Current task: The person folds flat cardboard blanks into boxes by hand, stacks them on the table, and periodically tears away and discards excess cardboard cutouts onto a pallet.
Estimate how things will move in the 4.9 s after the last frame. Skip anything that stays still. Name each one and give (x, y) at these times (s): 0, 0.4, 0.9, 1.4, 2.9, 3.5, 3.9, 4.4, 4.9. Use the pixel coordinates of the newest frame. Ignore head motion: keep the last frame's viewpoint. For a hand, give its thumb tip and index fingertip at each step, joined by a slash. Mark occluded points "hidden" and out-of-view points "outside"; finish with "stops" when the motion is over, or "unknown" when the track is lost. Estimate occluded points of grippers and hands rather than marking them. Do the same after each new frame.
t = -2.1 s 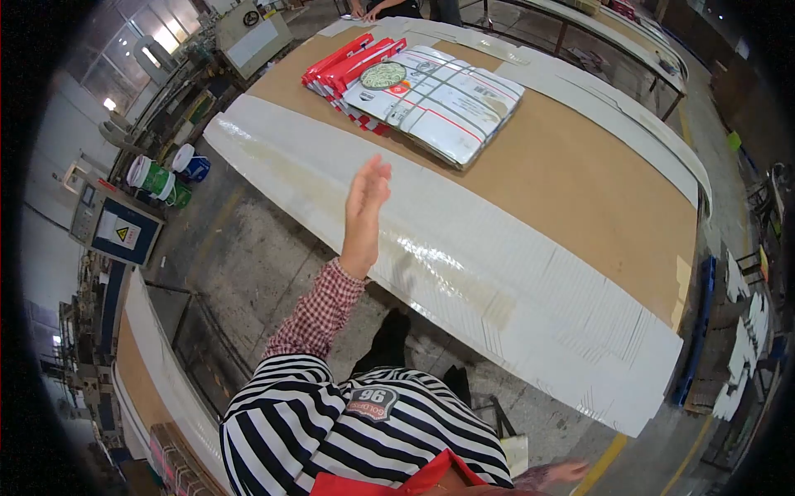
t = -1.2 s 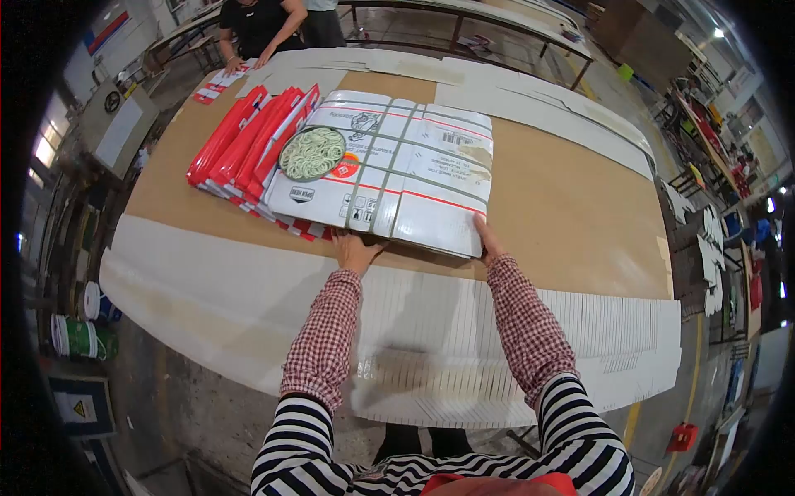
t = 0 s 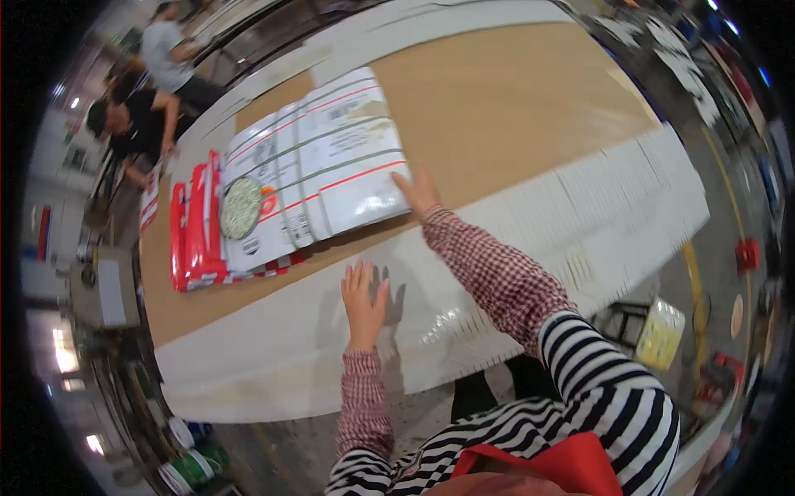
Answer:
strapped bundle of flattened white cartons: (313, 167) (327, 159) stops
left hand: (384, 282)/(367, 265) (575, 360)/(579, 353) (662, 315)/(658, 308) (658, 288)/(655, 288) (675, 220)/(670, 203) (677, 217)/(670, 203) (675, 217)/(668, 203) stops
right hand: (388, 179)/(411, 162) (567, 318)/(559, 307) (673, 190)/(675, 185) (671, 193)/(674, 189) (677, 244)/(676, 241) (683, 249)/(682, 243) (709, 200)/(708, 175) (699, 211)/(694, 194) (701, 195)/(694, 190)

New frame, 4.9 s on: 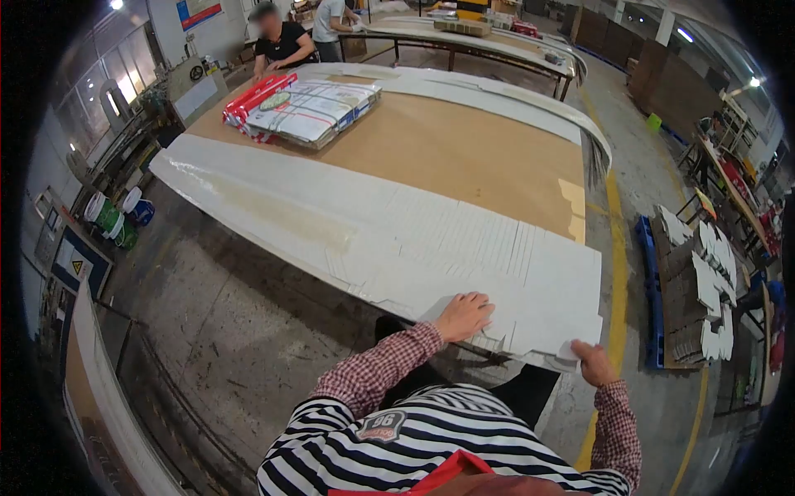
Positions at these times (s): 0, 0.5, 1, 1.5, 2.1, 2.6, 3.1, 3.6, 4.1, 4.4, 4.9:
red and white cardboard box blank: (509, 295) (505, 284) (521, 292) (534, 279) (529, 292) (509, 290) (512, 298) (514, 264) (497, 265) (508, 248) (507, 252)
left hand: (486, 324)/(490, 308) (493, 324)/(510, 312) (518, 333)/(523, 322) (540, 312)/(530, 306) (532, 329)/(547, 310) (507, 297)/(509, 286) (533, 347)/(545, 312) (508, 324)/(512, 296) (447, 278)/(448, 266) (455, 259)/(450, 253) (433, 252)/(428, 246)
right hand: (582, 361)/(573, 345) (602, 359)/(597, 343) (594, 343)/(599, 343) (587, 335)/(590, 332) (558, 331)/(569, 302) (551, 336)/(559, 311) (602, 337)/(627, 330) (537, 283)/(538, 251) (522, 285)/(515, 255) (516, 279)/(529, 248) (481, 274)/(489, 265)

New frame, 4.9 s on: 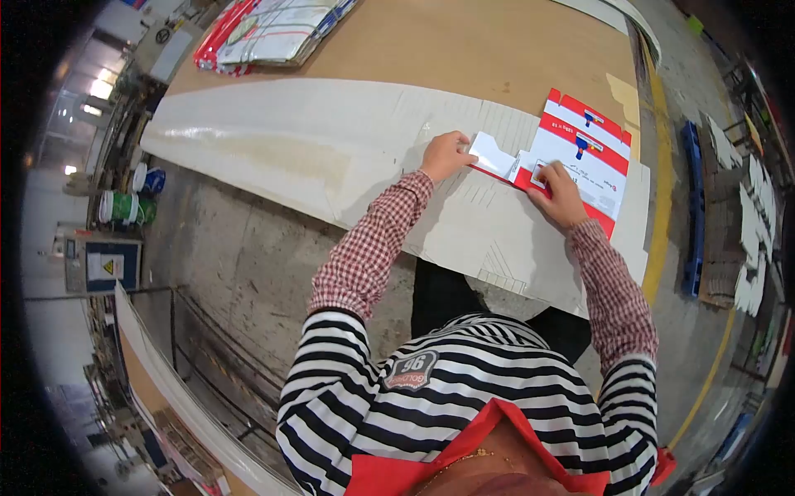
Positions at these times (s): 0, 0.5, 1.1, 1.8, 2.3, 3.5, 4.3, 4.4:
left hand: (472, 159)/(466, 153) (457, 177)/(475, 153) (436, 157)/(451, 126) (435, 135)/(427, 132) (514, 187)/(520, 130) (521, 154)/(528, 134) (515, 141)/(513, 117) (520, 148)/(519, 123)
right hand: (533, 189)/(542, 178) (502, 184)/(504, 156) (508, 184)/(511, 163) (507, 186)/(510, 163) (535, 192)/(544, 155) (519, 196)/(537, 163) (611, 207)/(616, 202) (619, 201)/(622, 193)

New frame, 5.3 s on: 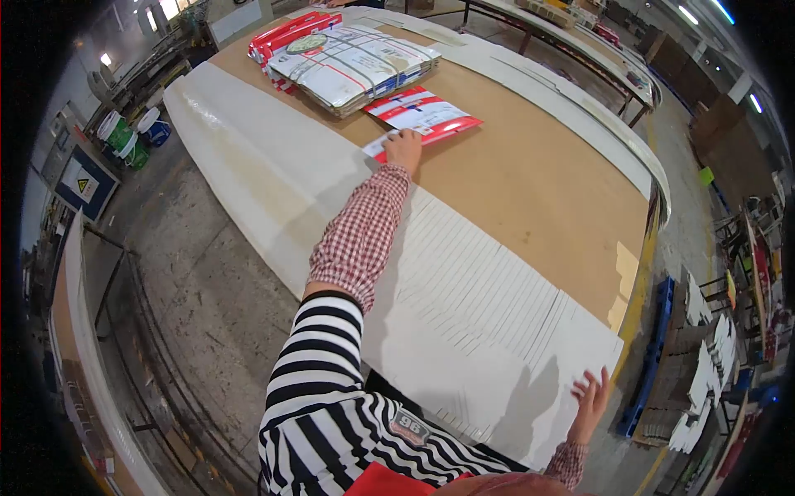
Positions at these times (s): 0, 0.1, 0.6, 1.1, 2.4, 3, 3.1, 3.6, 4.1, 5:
red and white cardboard box blank: (420, 120) (418, 115) (390, 112) stops
red and white cardboard box blank: (491, 366) (491, 366) (491, 366) (498, 370) (506, 362) (515, 367) (519, 364) (532, 317) (543, 331) (525, 307)
left hand: (411, 144)/(409, 133) (409, 136)/(404, 118) (476, 389)/(503, 366) (461, 431)/(503, 402) (495, 424)/(528, 407) (521, 442)/(547, 404) (520, 448)/(549, 406) (482, 391)/(489, 363) (459, 334)/(476, 320) (397, 327)/(425, 311)
right hand: (592, 383)/(604, 367) (586, 397)/(601, 381) (537, 479)/(560, 434) (553, 469)/(560, 438) unknown

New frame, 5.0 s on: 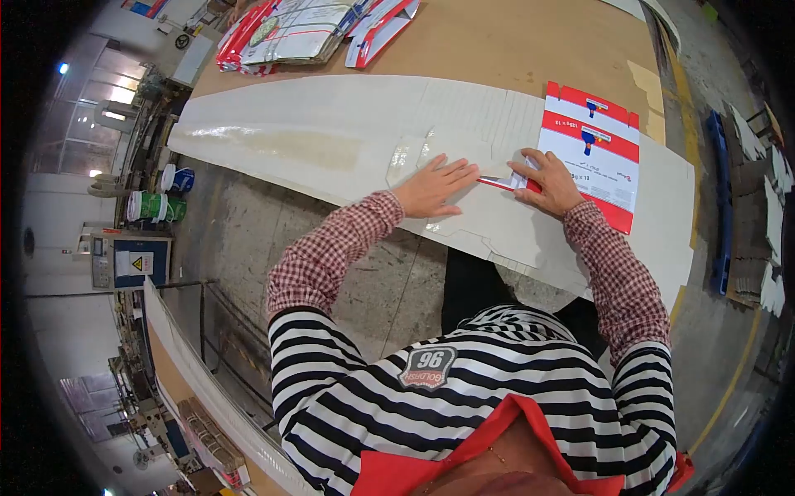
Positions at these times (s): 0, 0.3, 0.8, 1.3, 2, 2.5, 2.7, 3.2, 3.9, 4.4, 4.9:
red and white cardboard box blank: (571, 159) (570, 160) (569, 160) (580, 162) (579, 162) (576, 161) (577, 155) (582, 149) (456, 54) (424, 45) (424, 45)
red and white cardboard box blank: hidden hidden hidden hidden hidden hidden hidden hidden (594, 270) (594, 270) (617, 269)
left hand: (460, 199)/(476, 176) (447, 160)/(432, 131) (443, 155)/(428, 152) (517, 187)/(520, 151) (526, 192)/(528, 154) (523, 177)/(532, 154) (521, 175)/(532, 153) (527, 184)/(538, 155) (462, 93)/(458, 86) (471, 70)/(448, 39) (558, 278)/(581, 260)
right hand: (516, 192)/(514, 165) (515, 193)/(514, 167) (513, 198)/(515, 167) (521, 206)/(524, 175) (533, 209)/(552, 165) (537, 205)/(549, 165) (586, 203)/(599, 179) (629, 195)/(625, 191) (682, 238)/(673, 219) (656, 320)/(686, 284) (658, 353)/(666, 312)

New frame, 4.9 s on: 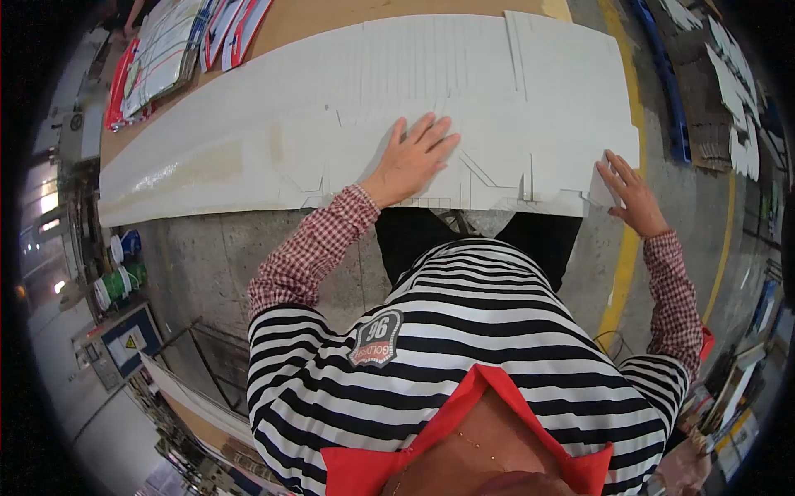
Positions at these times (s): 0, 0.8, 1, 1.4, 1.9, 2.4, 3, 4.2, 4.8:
red and white cardboard box blank: (509, 130) (536, 118) (539, 104) (528, 92) (538, 78) (536, 76) (545, 87) (558, 74) (491, 47)
left hand: (439, 165)/(456, 135) (478, 174)/(489, 123) (528, 178)/(548, 120) (550, 150)/(554, 137) (550, 133)/(562, 116) (561, 116)/(561, 105) (515, 136)/(541, 103) (552, 170)/(563, 117) (415, 108)/(420, 92)
right hand: (614, 214)/(601, 162) (628, 179)/(623, 159) (635, 176)/(632, 158) (634, 166)/(636, 162) (627, 136)/(637, 104) (624, 128)/(634, 118) (596, 121)/(583, 107) (583, 87)/(607, 61) (523, 73)/(517, 34)

